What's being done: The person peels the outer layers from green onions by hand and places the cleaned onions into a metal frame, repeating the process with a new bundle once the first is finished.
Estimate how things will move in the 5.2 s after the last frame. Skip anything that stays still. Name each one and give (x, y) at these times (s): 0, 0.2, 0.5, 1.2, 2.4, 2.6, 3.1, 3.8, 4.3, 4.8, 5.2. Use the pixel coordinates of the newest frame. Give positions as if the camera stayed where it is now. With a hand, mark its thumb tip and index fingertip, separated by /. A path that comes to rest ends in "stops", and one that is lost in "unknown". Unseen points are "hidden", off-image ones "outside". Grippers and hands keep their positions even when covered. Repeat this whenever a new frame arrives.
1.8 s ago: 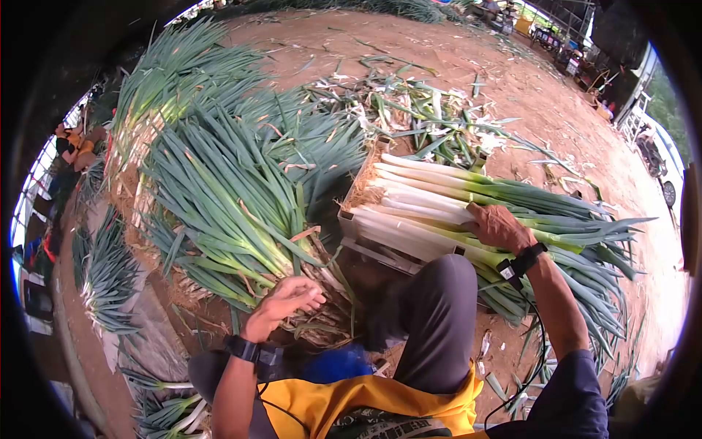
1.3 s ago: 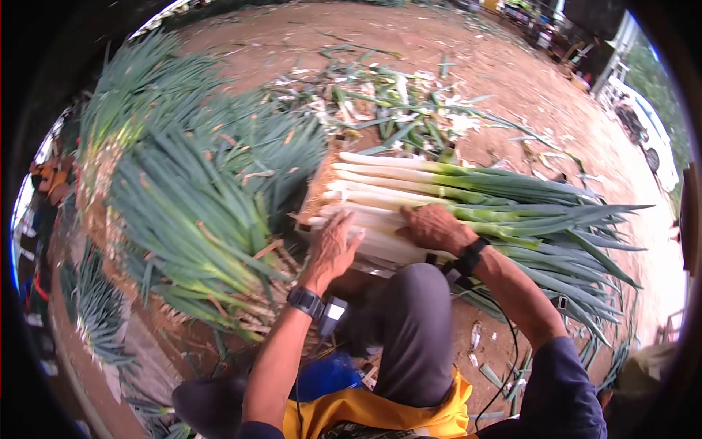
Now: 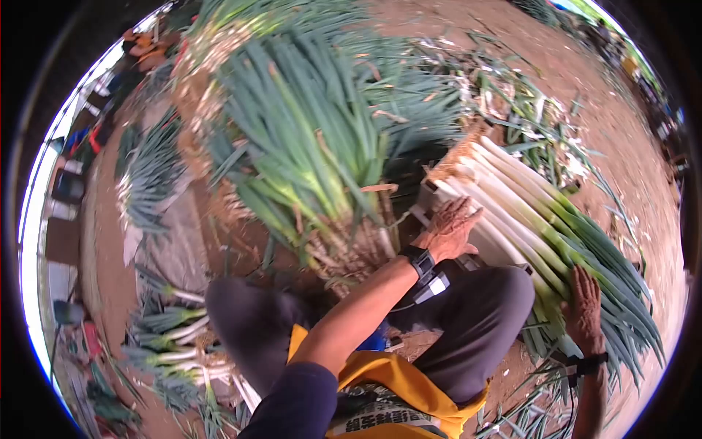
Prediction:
long green onion: hidden hidden hidden (261, 189) (216, 215) (196, 226) (166, 228) (206, 223) (202, 223) (220, 222) (155, 228)
withered outer onion layer: hidden hidden hidden hidden hidden hidden (192, 221) (258, 224) (320, 286) (347, 304) (372, 336)
left hand: (474, 253)/(478, 209) (411, 244)/(405, 210) (299, 226)/(288, 207) (278, 223)/(264, 207) (150, 199)/(163, 180) (136, 208)/(152, 189) (124, 218)/(131, 202) (161, 196)/(181, 179) (142, 208)/(159, 190) (165, 198)/(179, 185) (120, 213)/(130, 195)
right hand: (566, 309)/(578, 270) (539, 281)/(540, 249) (399, 246)/(396, 242) (358, 220)/(364, 202) (353, 323)/(349, 307) (330, 302)/(331, 300) (392, 290)/(399, 288) (251, 218)/(246, 221) (322, 301)/(329, 293) (355, 316)/(359, 314) (372, 333)/(374, 328)

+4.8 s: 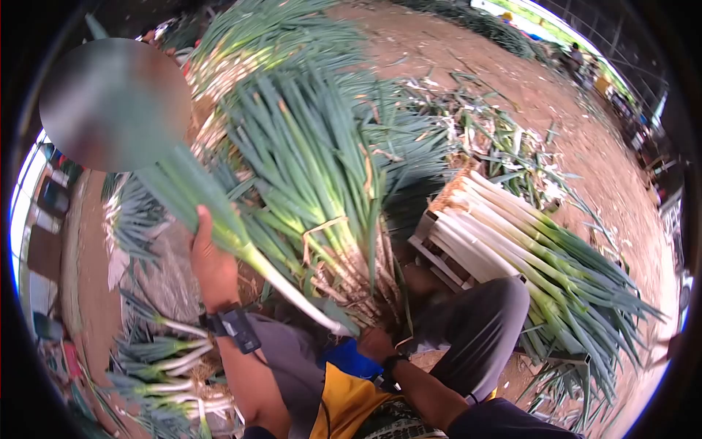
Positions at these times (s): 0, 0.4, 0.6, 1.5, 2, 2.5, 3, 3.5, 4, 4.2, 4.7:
long green onion: (239, 244) (184, 240) (174, 247) (276, 228) (286, 244) (286, 242) (277, 241) (225, 238) (242, 239) (254, 241) (267, 241)
withered outer onion layer: (353, 327) (377, 358) (370, 297) hidden hidden hidden hidden hidden hidden hidden hidden
long onion leaf with sheath: hidden hidden hidden hidden hidden (276, 174) (181, 226) (460, 145) hidden hidden hidden
left hand: (199, 210)/(209, 200) (150, 218)/(155, 203) (128, 229)/(138, 212) (221, 197)/(239, 183) (258, 204)/(276, 190) (268, 207)/(274, 196) (259, 210)/(264, 203) (195, 212)/(205, 204) (208, 205)/(228, 197) (220, 202)/(239, 197) (231, 205)/(253, 198)
right hand: (363, 338)/(365, 336) (378, 354)/(378, 350) (394, 266)/(395, 265) (308, 266)/(306, 256) (308, 273)/(299, 260) (286, 261)/(292, 240) (294, 279)/(293, 270) (451, 200)/(450, 192) (340, 267)/(337, 247) (305, 288)/(303, 274) (319, 287)/(317, 280)

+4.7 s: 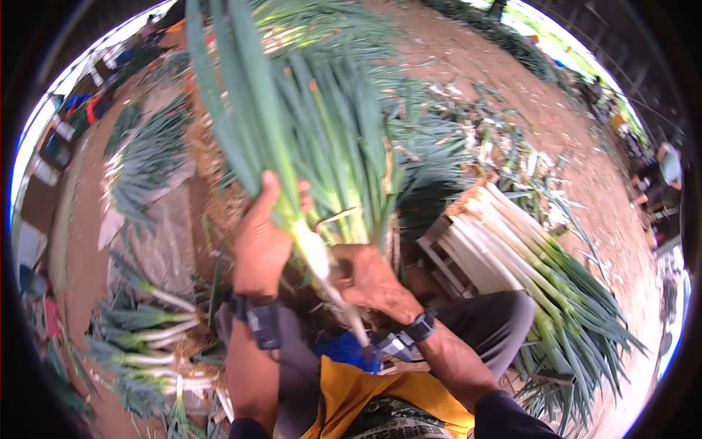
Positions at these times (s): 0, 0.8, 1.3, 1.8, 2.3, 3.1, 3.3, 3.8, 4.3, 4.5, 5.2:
long green onion: (294, 219) (230, 208) (189, 215) (190, 218) (219, 211) (217, 211) (217, 211) (191, 212) (215, 201) (278, 195) hidden
thin white onion skin: (333, 274) (370, 288) (375, 314) (432, 251) hidden hidden hidden hidden hidden hidden hidden
left hand: (265, 174)/(286, 171) (202, 176)/(219, 172) (168, 195)/(173, 180) (184, 202)/(161, 183) (171, 181)/(195, 170) (179, 184)/(200, 175) (182, 183)/(201, 174) (157, 193)/(175, 181) (170, 194)/(190, 167) (225, 182)/(254, 155) (391, 213)/(410, 228)
right hand: (339, 276)/(338, 268) (371, 298)/(368, 290) (391, 321)/(396, 325) (452, 258)/(460, 252) (369, 300)/(370, 274) (365, 307)/(373, 296) (362, 316)/(369, 310) (398, 359)/(392, 354) (377, 317)/(372, 295) (355, 245)/(345, 232) unknown

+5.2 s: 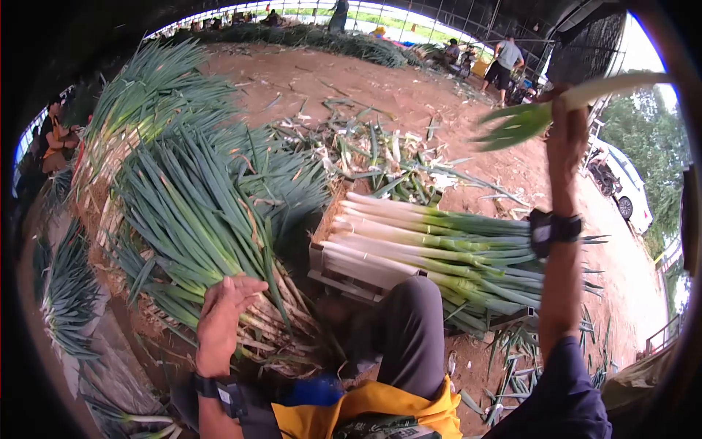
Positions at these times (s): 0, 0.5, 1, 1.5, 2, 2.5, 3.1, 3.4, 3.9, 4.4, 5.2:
long green onion: (559, 105) (458, 242) (438, 245) (456, 254) (446, 253) (446, 253) (446, 253) (446, 253) (446, 253) (446, 253) hidden
left hand: (224, 279)/(250, 281) (261, 288)/(273, 295) (333, 267)/(331, 267) (385, 255)/(374, 229) unknown
right hand: (554, 98)/(548, 89) (454, 246)/(453, 239) (423, 250)/(423, 241) (448, 256)/(450, 235) (450, 256)/(451, 237) (449, 260)/(450, 240) (447, 260)/(449, 241) (447, 260)/(450, 242) (446, 261)/(451, 240) (432, 256)/(433, 226) (287, 296)/(290, 290)

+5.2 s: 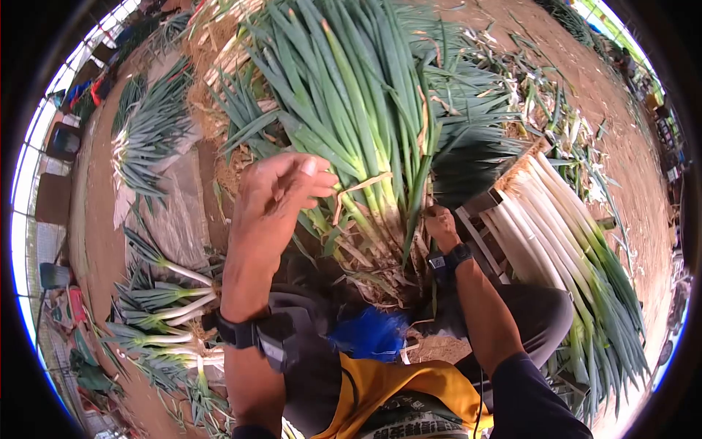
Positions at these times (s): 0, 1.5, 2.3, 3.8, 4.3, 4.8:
green onion with bent leaves: (422, 159) (442, 93) (246, 314) (277, 325) (310, 305) (355, 266)
left hand: (313, 159)/(324, 169) (332, 177)/(335, 182) (300, 178)/(293, 155) (280, 171)/(285, 155) (285, 175)/(279, 166) (282, 177)/(291, 161)
right hand: (419, 220)/(423, 214) (430, 163)/(434, 152) (343, 234)/(344, 210) (345, 276)/(357, 250) (337, 266)/(352, 251) (355, 254)/(374, 222)

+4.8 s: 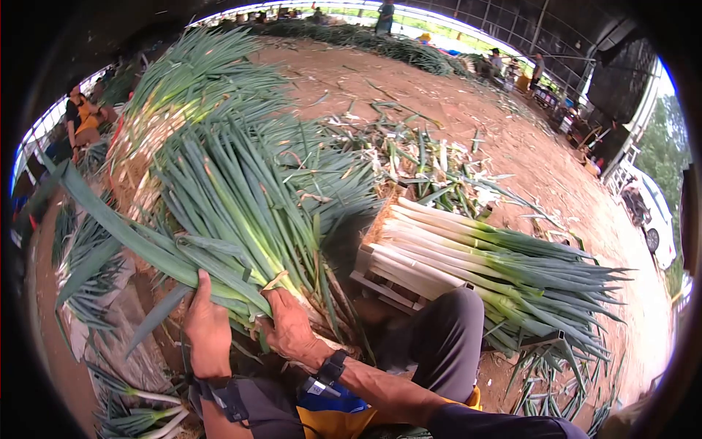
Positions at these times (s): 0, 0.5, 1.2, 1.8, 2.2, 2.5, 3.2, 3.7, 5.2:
green onion with bent leaves: (244, 305) (251, 303) (243, 308) (225, 312) (184, 296) (177, 297) (151, 308) (161, 307) (151, 315)
bunch of outer onion leaves: hidden (253, 309) (266, 301) (263, 318) (264, 354) (271, 357) (303, 362) (328, 370) (459, 82)
left hand: (201, 276)/(205, 268) (217, 275)/(217, 263) (202, 272)/(211, 269) (170, 273)/(197, 268) (147, 273)/(176, 268) (138, 274)/(162, 266) (112, 283)/(133, 276) (124, 276)/(146, 274) (109, 286)/(130, 281)
right hand: (262, 319)/(264, 293) (257, 317)/(250, 295) (267, 328)/(256, 306) (270, 335)/(262, 309) (281, 368)/(281, 353) (292, 369)/(293, 357) (325, 377)/(331, 378) (337, 373)/(340, 369) (434, 137)/(456, 101)

